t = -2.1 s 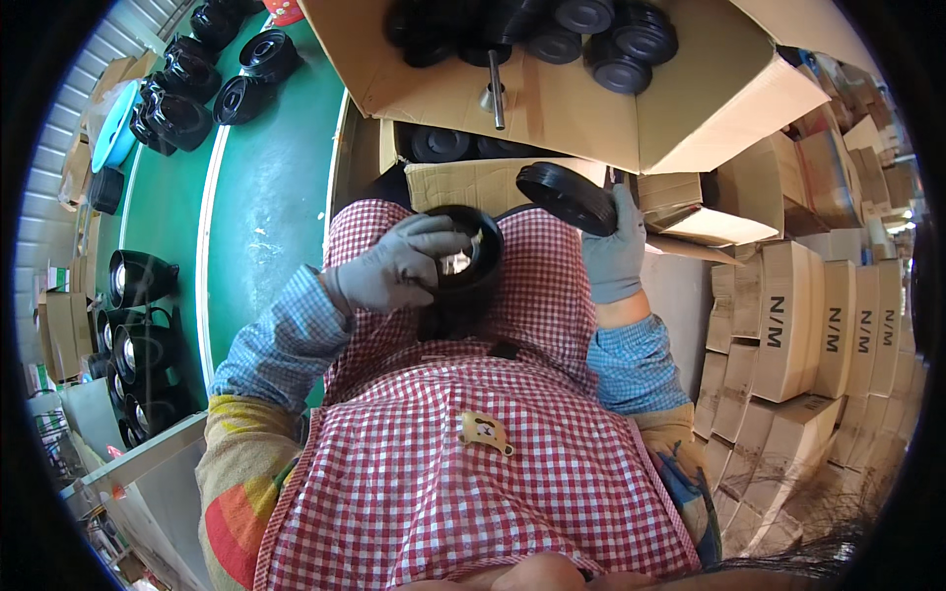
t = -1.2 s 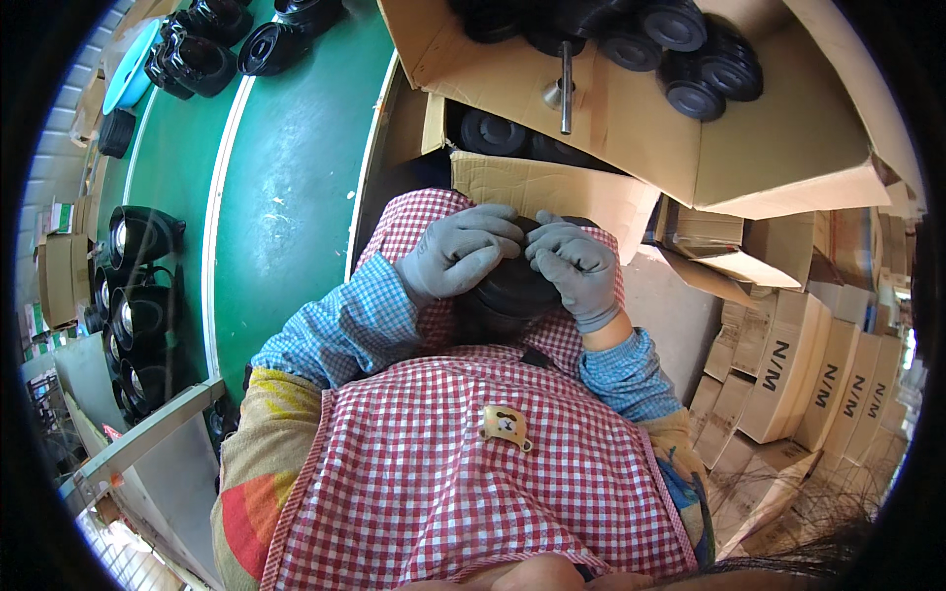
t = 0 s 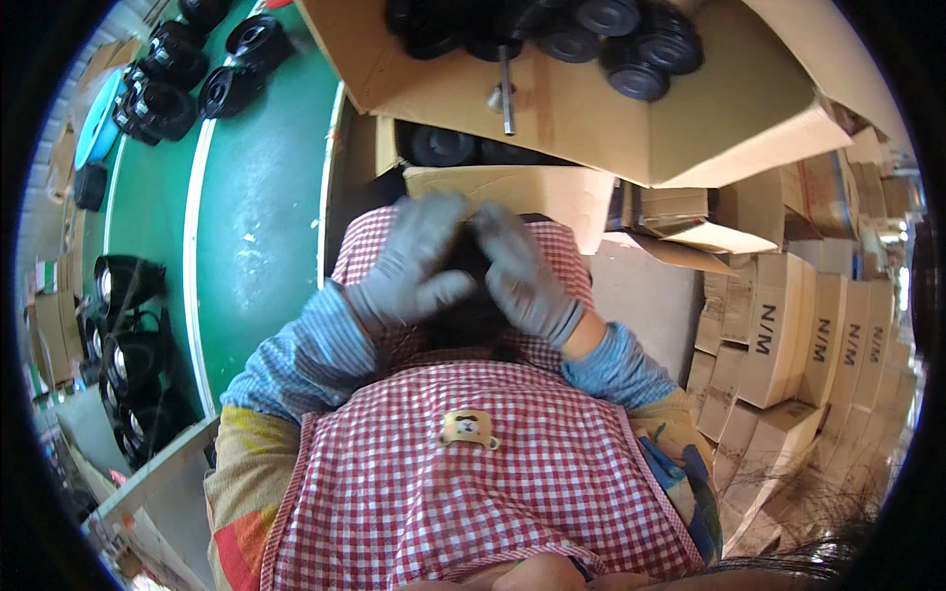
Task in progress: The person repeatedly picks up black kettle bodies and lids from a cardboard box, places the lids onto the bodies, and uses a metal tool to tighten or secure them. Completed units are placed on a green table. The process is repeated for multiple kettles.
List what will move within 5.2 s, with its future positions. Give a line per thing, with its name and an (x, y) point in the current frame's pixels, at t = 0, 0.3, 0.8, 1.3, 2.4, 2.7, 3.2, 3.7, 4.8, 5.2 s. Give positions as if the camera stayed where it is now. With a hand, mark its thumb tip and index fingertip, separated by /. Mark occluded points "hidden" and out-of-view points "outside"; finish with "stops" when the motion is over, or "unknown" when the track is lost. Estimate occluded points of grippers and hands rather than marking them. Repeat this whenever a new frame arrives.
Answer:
metal T-handle socket tool: (504, 93) (504, 93) (504, 93) (504, 93) (504, 93) (504, 93) (504, 93) (483, 147) (464, 232) (477, 237)
left hand: (467, 296)/(464, 203) (468, 292)/(457, 200) (450, 254)/(428, 183) (482, 208)/(477, 202) (461, 243)/(500, 256) (469, 143)/(451, 132) (314, 82)/(332, 70) (395, 184)/(404, 124) (468, 206)/(455, 213) (473, 321)/(491, 283)
right hand: (487, 271)/(477, 230) (467, 303)/(462, 254) (466, 334)/(457, 280) (430, 380)/(377, 306) (465, 322)/(425, 264) (372, 313)/(285, 242) (370, 319)/(308, 268) (533, 168)/(516, 149) (456, 340)/(416, 254) (524, 203)/(451, 186)

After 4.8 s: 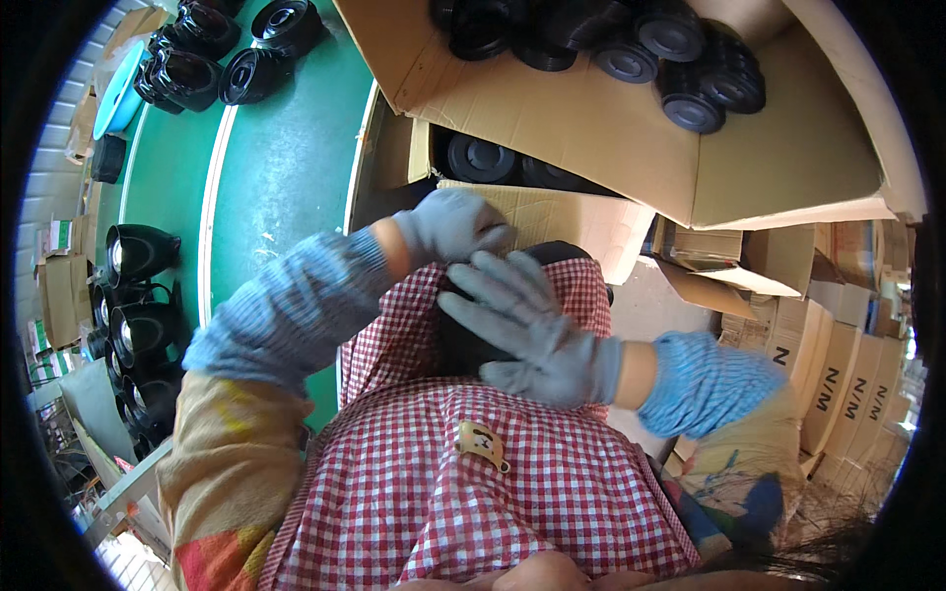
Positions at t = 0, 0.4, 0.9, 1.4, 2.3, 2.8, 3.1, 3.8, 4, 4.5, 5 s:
black kettle body: (470, 340) (470, 340) (470, 340) (470, 340) (470, 340) (470, 340) (470, 340) (470, 340) (470, 340) (485, 325) (486, 334)
round black lid: (485, 310) (485, 310) (485, 310) (485, 310) (485, 310) (485, 310) (485, 310) (508, 272) (496, 235) (272, 219) (287, 218)
metal T-handle socket tool: (500, 273) (517, 299) (515, 275) (508, 291) (584, 118) stops
left hand: (505, 236)/(489, 238) (500, 378)/(524, 346) (560, 390)/(549, 371) (462, 306)/(489, 242) (419, 229)/(431, 210) (402, 216)/(443, 208) (397, 213)/(447, 204) (485, 288)/(496, 236) (472, 246)/(472, 199) (283, 211)/(268, 207) (273, 98)/(264, 92)
right hand: (478, 389)/(447, 297) (573, 267)/(490, 219) (486, 233)/(480, 235) (534, 302)/(550, 263) (583, 142)/(603, 130) (631, 274)/(621, 247) (586, 272)/(573, 247) (534, 303)/(520, 247) (559, 263)/(545, 194) (510, 321)/(508, 287) (566, 249)/(562, 229)

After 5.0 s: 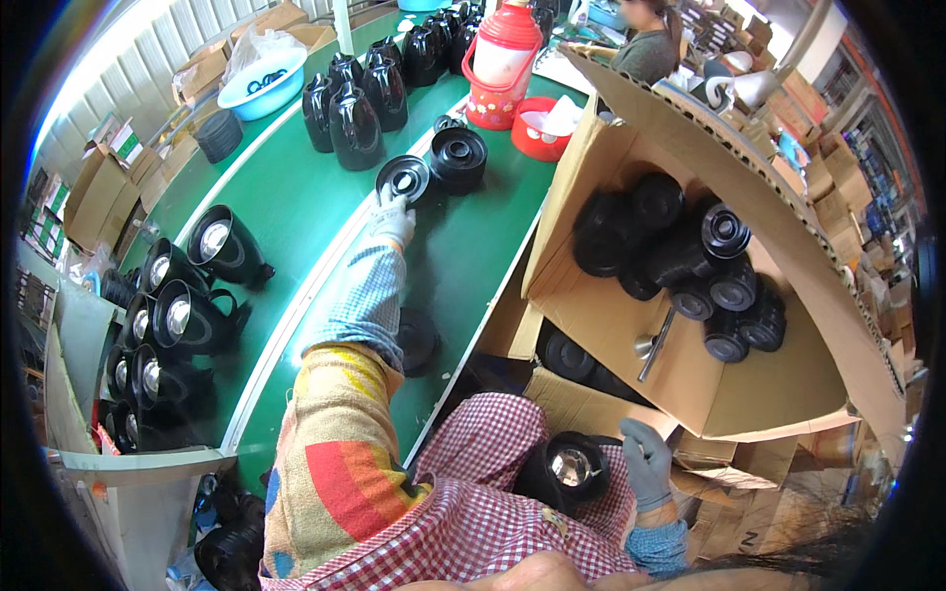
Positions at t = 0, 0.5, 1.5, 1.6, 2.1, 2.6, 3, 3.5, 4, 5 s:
round black lid: (402, 179) (565, 367) (582, 473) (581, 472) (581, 474) (577, 476) (584, 470) (585, 471) (569, 465) (575, 466)
left hand: (412, 213)/(405, 201) (509, 385)/(522, 381) (566, 453)/(575, 454) (566, 454)/(575, 454) (562, 467)/(568, 457) (568, 432)/(580, 416) (600, 418)/(591, 411) (597, 446)/(604, 436) (592, 437)/(590, 424) (597, 443)/(598, 428)
right hand: (623, 441)/(624, 427) (601, 373)/(594, 346) (590, 469)/(580, 464) (586, 469)/(578, 465) (589, 462)/(582, 440) (556, 509)/(576, 450) (520, 531)/(511, 471) (574, 507)/(575, 453) (529, 514)/(522, 468) (538, 503)/(530, 463)

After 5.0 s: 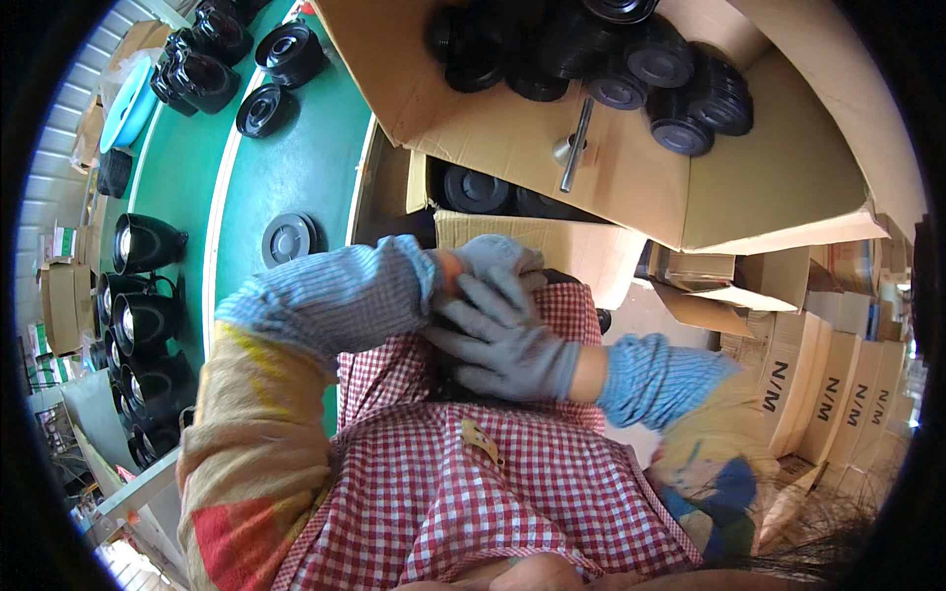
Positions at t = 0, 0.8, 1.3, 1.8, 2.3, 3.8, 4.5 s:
metal T-handle socket tool: (572, 146) (572, 146) (572, 146) (570, 144) (531, 253) (491, 331) (509, 309)
round black lid: (492, 325) (492, 330) (499, 331) (501, 344) (485, 345) stops
left hand: (535, 286)/(537, 266) (504, 323)/(517, 302) (526, 318)/(532, 309) (467, 321)/(481, 304) (414, 257)/(417, 195) (508, 297)/(494, 278) (523, 261)/(529, 230)
right hand: (459, 381)/(431, 334) (515, 394)/(455, 363) (477, 374)/(449, 319) (558, 141)/(605, 121) (565, 277)/(540, 225) (516, 363)/(477, 284) (527, 328)/(497, 254)

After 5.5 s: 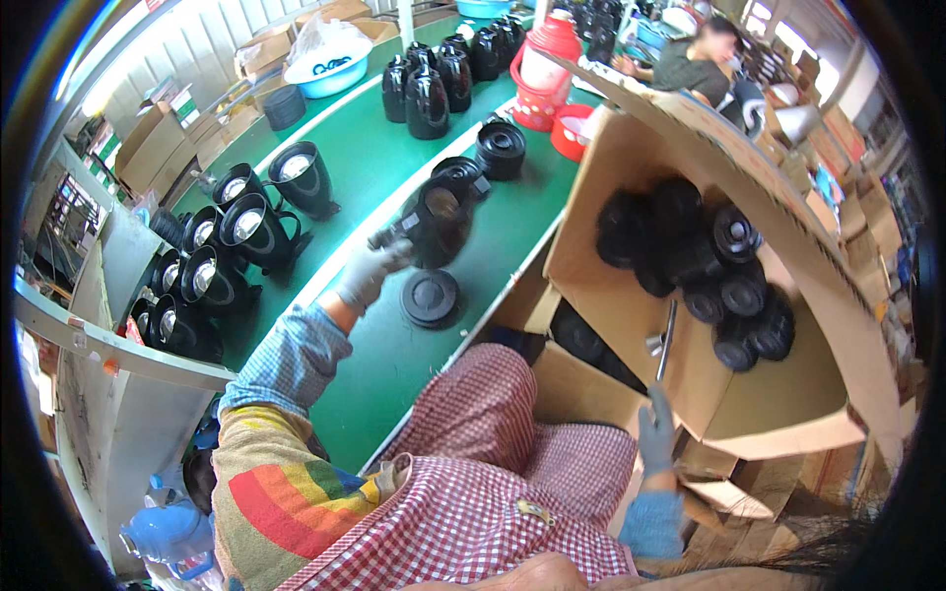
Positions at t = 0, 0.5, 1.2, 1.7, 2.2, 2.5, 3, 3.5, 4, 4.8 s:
black kettle body: (438, 222) (369, 128) (382, 119) stops
round black lid: (443, 202) (365, 101) (376, 95) stops
black kettle body: (303, 179) (303, 179) (308, 174) (557, 429) (546, 443) (567, 446) (592, 445) (572, 452) stops
round black lid: (460, 176) (460, 176) (460, 176) (460, 176) (460, 176) (460, 176) (460, 176) (460, 176) (474, 210) (597, 415)
left hand: (407, 242)/(402, 245) (384, 134)/(383, 144) (331, 185)/(323, 162) (495, 401)/(511, 399) (529, 393)/(544, 404) (536, 416)/(553, 407) (530, 457)/(540, 443) (444, 217)/(437, 184) (454, 245)/(459, 239) (569, 369)/(591, 376)
right hand: (642, 411)/(652, 389) (622, 442)/(631, 429) (621, 432)/(629, 420) (610, 413)/(626, 370) (582, 408)/(578, 395) (588, 417)/(585, 402) (633, 376)/(633, 363) (630, 422)/(630, 410) (634, 396)/(639, 374) (595, 448)/(613, 410)

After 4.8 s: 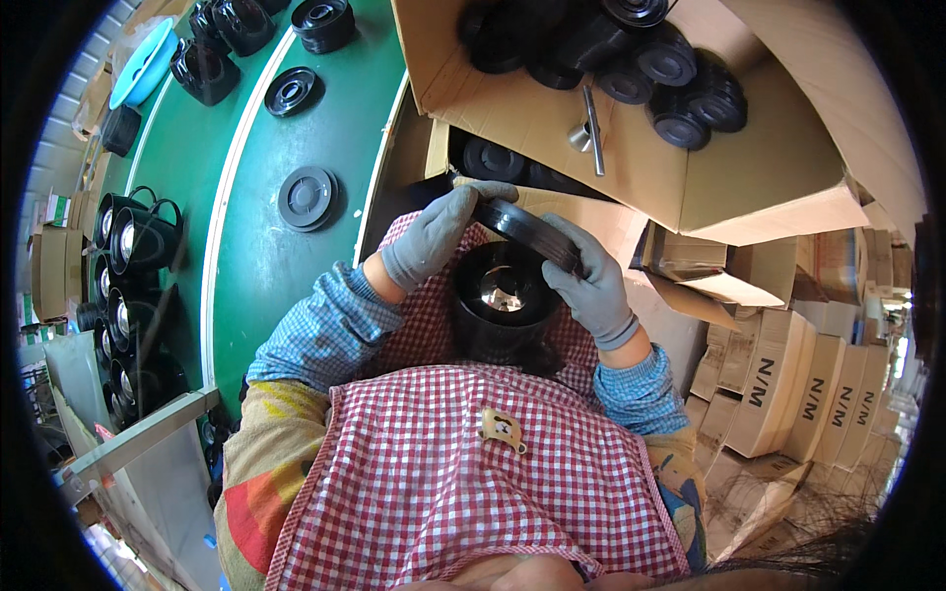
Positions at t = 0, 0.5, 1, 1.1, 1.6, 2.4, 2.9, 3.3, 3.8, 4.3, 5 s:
round black lid: (526, 235) (508, 276) (510, 281) (511, 283) (517, 283) (525, 278) (523, 276) (514, 273) (504, 270) (503, 273) (512, 280)
left hand: (469, 194)/(505, 193) (485, 243)/(505, 255) (487, 255)/(503, 262) (489, 257)/(505, 263) (506, 299)/(512, 277) (503, 286)/(512, 265) (504, 296)/(515, 267) (505, 294)/(497, 207) (489, 281)/(476, 198) (478, 268)/(472, 202) (538, 242)/(541, 235)
right hand: (546, 272)/(549, 222) (537, 287)/(520, 270) (529, 290)/(516, 281) (531, 289)/(516, 281) (543, 260)/(514, 238) (530, 295)/(520, 254) (556, 273)/(517, 249) (547, 265)/(513, 242) (529, 303)/(503, 271) (519, 323)/(498, 284) (478, 353)/(438, 266)

